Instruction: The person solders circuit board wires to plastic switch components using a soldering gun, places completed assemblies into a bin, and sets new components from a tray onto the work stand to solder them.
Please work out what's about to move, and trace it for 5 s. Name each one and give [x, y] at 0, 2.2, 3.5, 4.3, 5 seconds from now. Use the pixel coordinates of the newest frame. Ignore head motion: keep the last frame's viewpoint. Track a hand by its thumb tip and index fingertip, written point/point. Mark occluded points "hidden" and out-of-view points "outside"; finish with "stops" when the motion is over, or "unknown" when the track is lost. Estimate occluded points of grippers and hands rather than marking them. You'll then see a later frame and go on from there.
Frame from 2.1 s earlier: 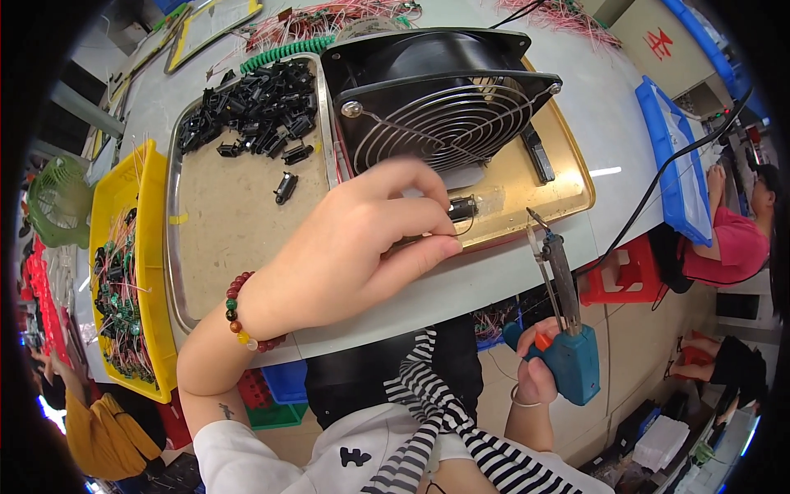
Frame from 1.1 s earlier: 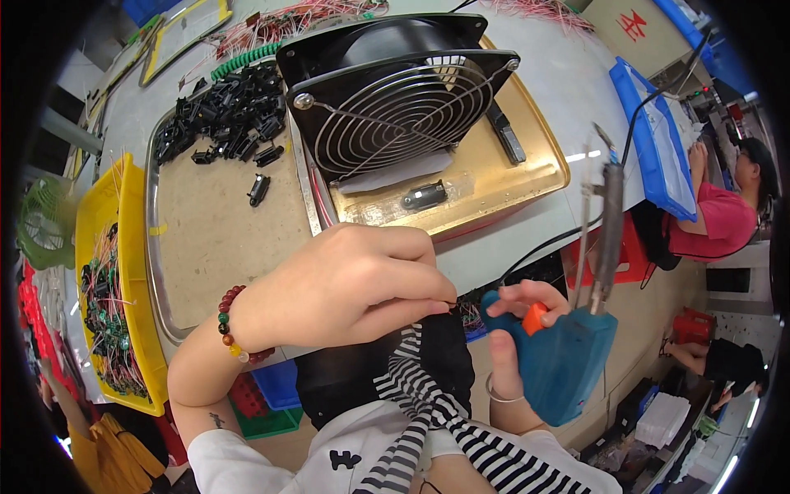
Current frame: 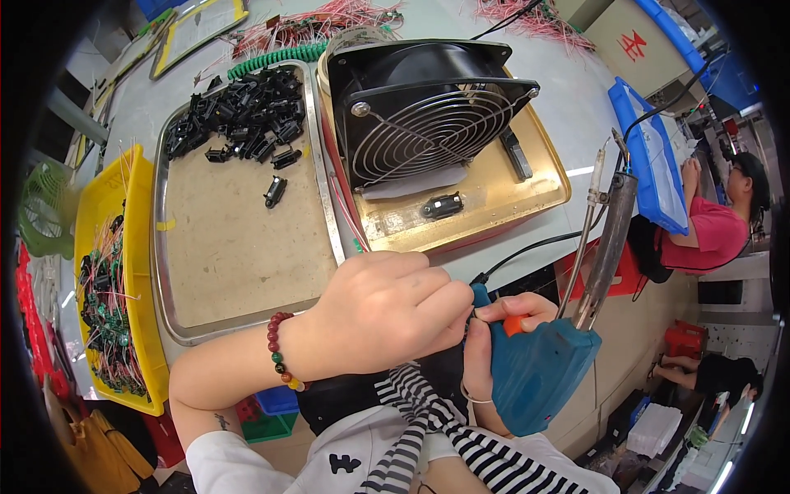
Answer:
teal soldering gun: [559, 342] [530, 333] [535, 332] [541, 331] [532, 338]
green circuit board with wires: [360, 247] hidden hidden [391, 197] [390, 186]
left hand: [450, 308]/[451, 305] [410, 220]/[424, 198] unknown
right hand: [469, 324]/[516, 318] [484, 351]/[494, 340] [490, 356]/[510, 321] [496, 355]/[515, 320] [491, 356]/[505, 337]

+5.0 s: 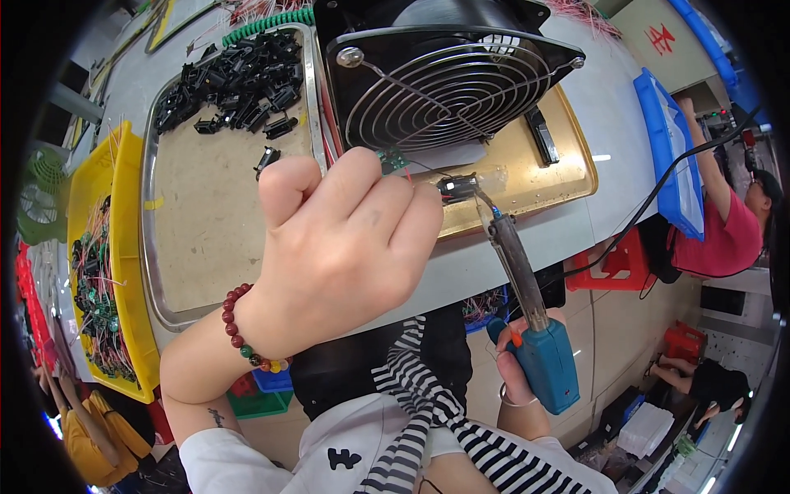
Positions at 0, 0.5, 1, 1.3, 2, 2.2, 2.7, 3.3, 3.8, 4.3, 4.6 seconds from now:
teal soldering gun: [541, 337] [534, 332] [535, 330] [536, 329] [536, 329] [536, 329] [554, 335] [555, 335] [554, 326] [565, 311] [556, 306]
green circuit board with wires: [393, 162] [392, 161] [397, 161] [399, 162] [398, 162] [398, 163] [399, 163] [383, 175] hidden hidden hidden
black plastic switch component: [458, 188] [458, 188] [458, 188] [458, 188] [458, 188] [458, 188] [458, 188] [458, 188] [458, 188] [343, 271] [94, 154]
left hand: [398, 209]/[414, 193] [395, 210]/[407, 198] [397, 213]/[409, 191] [396, 214]/[406, 196] [398, 216]/[412, 190] [398, 216]/[412, 190] [399, 215]/[413, 190] [395, 246]/[397, 228] [401, 232]/[403, 215] [271, 276]/[222, 269] [71, 163]/[59, 185]
right hand: [495, 352]/[512, 334] [492, 346]/[510, 325] [490, 346]/[509, 326] [490, 346]/[507, 326] [492, 346]/[508, 327] [492, 345]/[508, 329] [503, 350]/[518, 324] [507, 348]/[523, 318] [513, 337]/[531, 310] [524, 336]/[540, 299] [518, 330]/[535, 295]

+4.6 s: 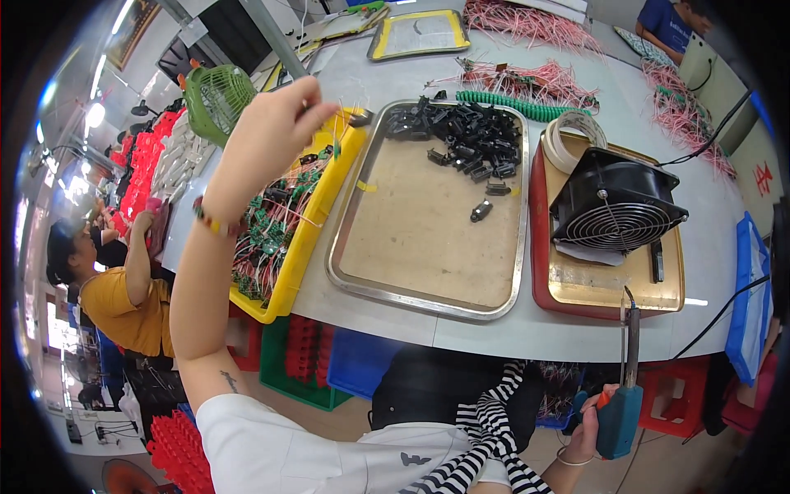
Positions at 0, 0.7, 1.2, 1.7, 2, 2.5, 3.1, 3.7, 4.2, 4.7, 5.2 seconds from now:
teal soldering gun: [623, 399] [621, 395] [625, 413] [625, 422] [624, 421] [622, 423] [625, 424] [625, 419] [625, 418] [624, 425] [630, 418]
black plastic switch component: [481, 211] [481, 211] [481, 211] [495, 218] [538, 228] [574, 273] stops
black plastic switch component: [497, 190] [497, 190] [497, 190] [497, 190] [497, 190] [497, 190] [491, 189] [483, 235] [482, 243] [601, 279] [597, 278]
left hand: [333, 108]/[308, 114] [309, 163]/[297, 163] [364, 142]/[352, 138] [486, 225]/[480, 216] [520, 240]/[521, 224] [549, 280]/[556, 272] [492, 195]/[490, 182] [474, 240]/[473, 228] [476, 252]/[478, 241] [586, 288]/[596, 276] [576, 283]/[585, 279]
right hand: [589, 409]/[612, 386] [587, 406]/[609, 382] [592, 414]/[616, 392] [598, 421]/[615, 401] [596, 422]/[612, 403] [592, 422]/[608, 403] [595, 423]/[614, 404] [595, 418]/[615, 397] [593, 420]/[612, 399] [593, 425]/[612, 407] [599, 420]/[618, 399]

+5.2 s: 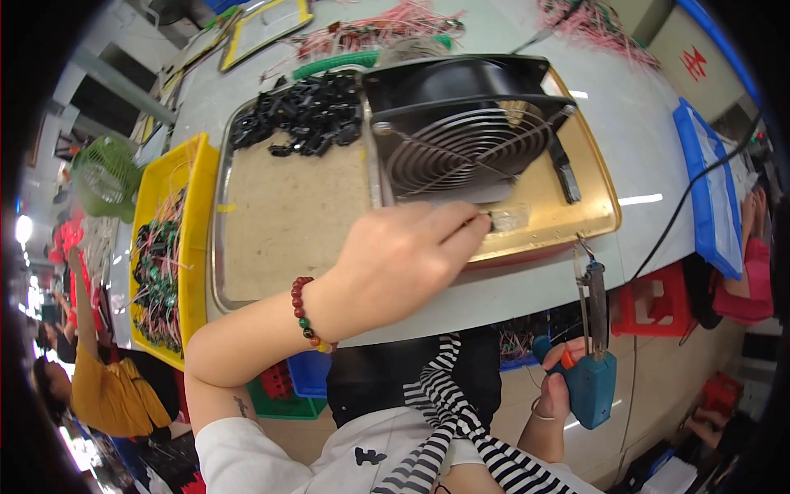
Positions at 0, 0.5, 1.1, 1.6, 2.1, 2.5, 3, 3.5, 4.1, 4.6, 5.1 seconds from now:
teal soldering gun: [594, 367] [604, 360] [606, 351] [608, 355] [604, 362] [604, 367] [599, 368] stops
green circuit board with wires: hidden hidden [286, 71] [213, 54] [248, 216] [289, 276] [412, 254] [413, 242] [399, 253] [383, 254] [381, 235]
left hand: [457, 236]/[467, 228] [293, 72]/[284, 76] [276, 43]/[286, 51] [227, 40]/[233, 63] [263, 208]/[274, 213] [226, 286]/[228, 313] [430, 283]/[434, 282] [426, 259]/[450, 262] [421, 282]/[455, 250] [419, 272]/[414, 265] [417, 244]/[431, 240]
right hand: [554, 377]/[573, 346] [562, 369]/[589, 342] [567, 364]/[589, 337] [565, 367]/[588, 340] [562, 375]/[587, 348] [561, 377]/[585, 351] [555, 379]/[582, 351] [556, 379]/[580, 347] unknown

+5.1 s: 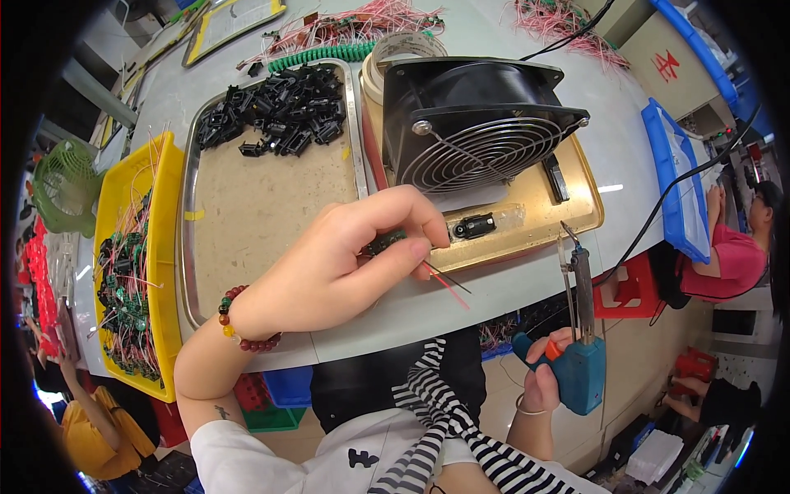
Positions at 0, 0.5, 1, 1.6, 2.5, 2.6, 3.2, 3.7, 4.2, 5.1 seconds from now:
teal soldering gun: [583, 352] [581, 351] [566, 361] [544, 366] [538, 364] [539, 363] [539, 360] [541, 360] [543, 362] [550, 360]
left hand: [423, 251]/[435, 246] [400, 260]/[425, 237] [399, 245]/[401, 235] [398, 233]/[407, 224] [392, 237]/[402, 227] stops
right hand: [542, 370]/[560, 340] [539, 369]/[559, 339] [520, 379]/[542, 343] [498, 384]/[511, 361] [491, 384]/[495, 379] [492, 384]/[497, 378] [491, 381]/[502, 360] [490, 383]/[501, 362] [494, 386]/[509, 350] [502, 385]/[521, 343]

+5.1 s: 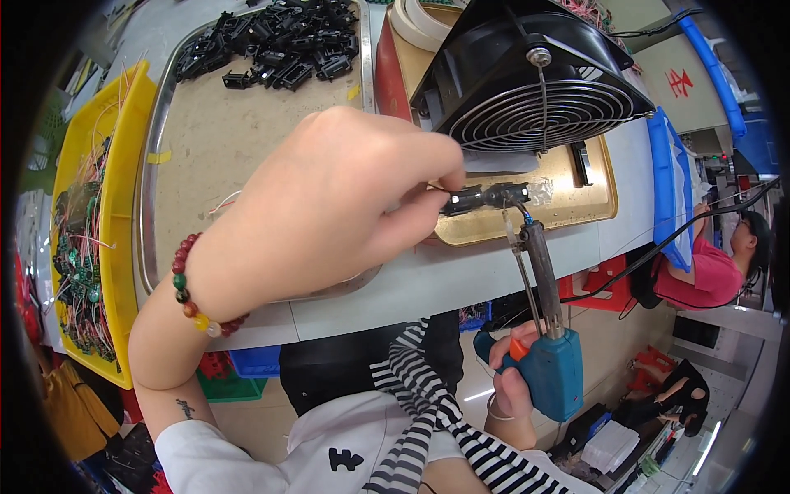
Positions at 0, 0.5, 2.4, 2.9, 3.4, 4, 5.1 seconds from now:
teal soldering gun: [553, 347] [554, 348] [536, 348] [544, 354] [550, 352] [550, 348] [549, 323]
left hand: [415, 194]/[436, 179] [403, 200]/[430, 194] [404, 199]/[409, 193] [402, 199]/[405, 191] unknown
right hand: [504, 371]/[522, 327] [506, 371]/[523, 329] [488, 360]/[506, 339] [495, 368]/[509, 344] [504, 364]/[513, 332] [506, 361]/[521, 327] [514, 348]/[529, 305]

